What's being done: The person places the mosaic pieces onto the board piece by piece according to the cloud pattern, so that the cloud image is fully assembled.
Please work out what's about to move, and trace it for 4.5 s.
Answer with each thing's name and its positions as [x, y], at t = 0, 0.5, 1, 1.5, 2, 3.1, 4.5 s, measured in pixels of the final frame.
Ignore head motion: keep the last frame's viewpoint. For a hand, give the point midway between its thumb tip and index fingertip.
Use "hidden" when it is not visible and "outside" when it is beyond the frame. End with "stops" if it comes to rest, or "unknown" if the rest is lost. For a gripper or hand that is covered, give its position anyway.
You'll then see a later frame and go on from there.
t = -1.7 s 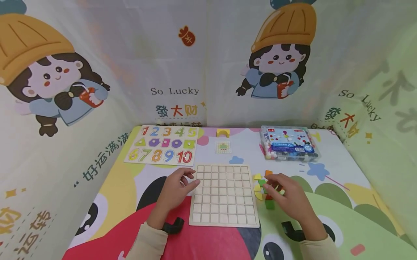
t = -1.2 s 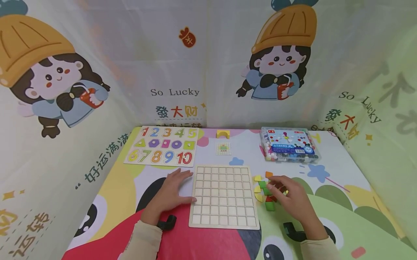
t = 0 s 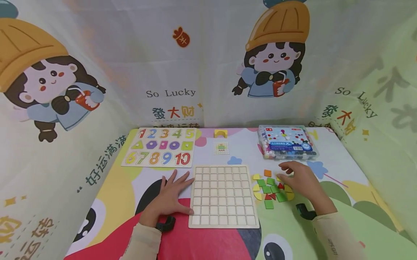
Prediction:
orange square mosaic piece: [267, 173] [267, 173] [266, 172] [257, 170] [226, 177] [221, 176] [221, 177]
right hand: [279, 173] [269, 175] [267, 177] [257, 172] [226, 179] [220, 178] [279, 182]

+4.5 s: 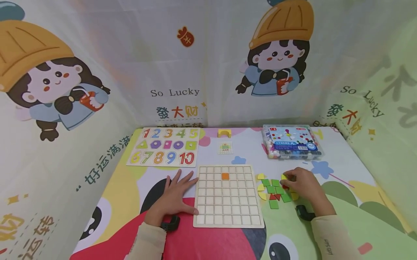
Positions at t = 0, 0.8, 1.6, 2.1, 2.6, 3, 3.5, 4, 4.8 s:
yellow quarter-circle mosaic piece: [284, 177] [283, 176] [284, 176] [249, 171] [233, 175] stops
right hand: [284, 182] [284, 182] [284, 181] [248, 176] [231, 180] [230, 181] [230, 181] [236, 180] [287, 185]

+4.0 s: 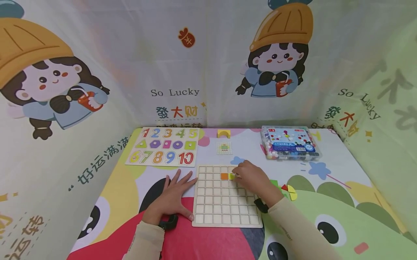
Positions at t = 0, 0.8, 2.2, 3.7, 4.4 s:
yellow quarter-circle mosaic piece: [291, 189] hidden [291, 187] [249, 180] [241, 182]
right hand: [234, 180] [286, 184] [291, 192] [247, 185] [238, 187]

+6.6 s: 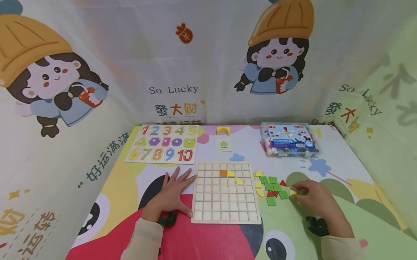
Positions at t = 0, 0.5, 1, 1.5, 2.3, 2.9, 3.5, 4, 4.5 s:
yellow quarter-circle mosaic piece: [293, 192] [292, 192] [292, 193] [293, 194] [277, 186] [247, 183] [241, 186] stops
right hand: [294, 195] [291, 197] [291, 198] [291, 199] [272, 190] [244, 186] [239, 191] stops

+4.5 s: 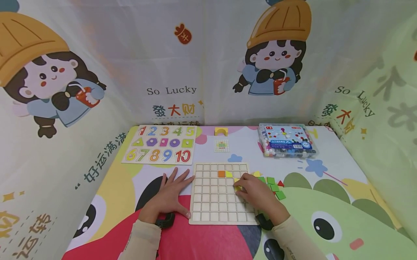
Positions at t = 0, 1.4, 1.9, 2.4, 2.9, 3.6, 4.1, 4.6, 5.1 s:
yellow quarter-circle mosaic piece: [257, 174] [257, 174] [257, 174] [256, 173] [255, 174] [244, 167] [221, 169] [213, 173] [213, 175]
right hand: [235, 193] [250, 181] [258, 175] [254, 178] [255, 179] [243, 171] [221, 173] [212, 177] [212, 179]

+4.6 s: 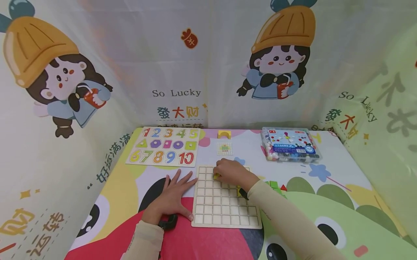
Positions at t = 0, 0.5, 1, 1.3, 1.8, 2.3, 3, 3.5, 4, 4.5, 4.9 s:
yellow quarter-circle mosaic piece: [259, 189] [259, 189] [259, 189] [259, 189] [259, 189] [259, 189] [260, 188] [260, 189] [260, 189] [260, 189] [244, 184]
right hand: [215, 179] [215, 181] [215, 181] [216, 181] [231, 182] [258, 188] [262, 191] [260, 192] [260, 194] [260, 194] [247, 188]

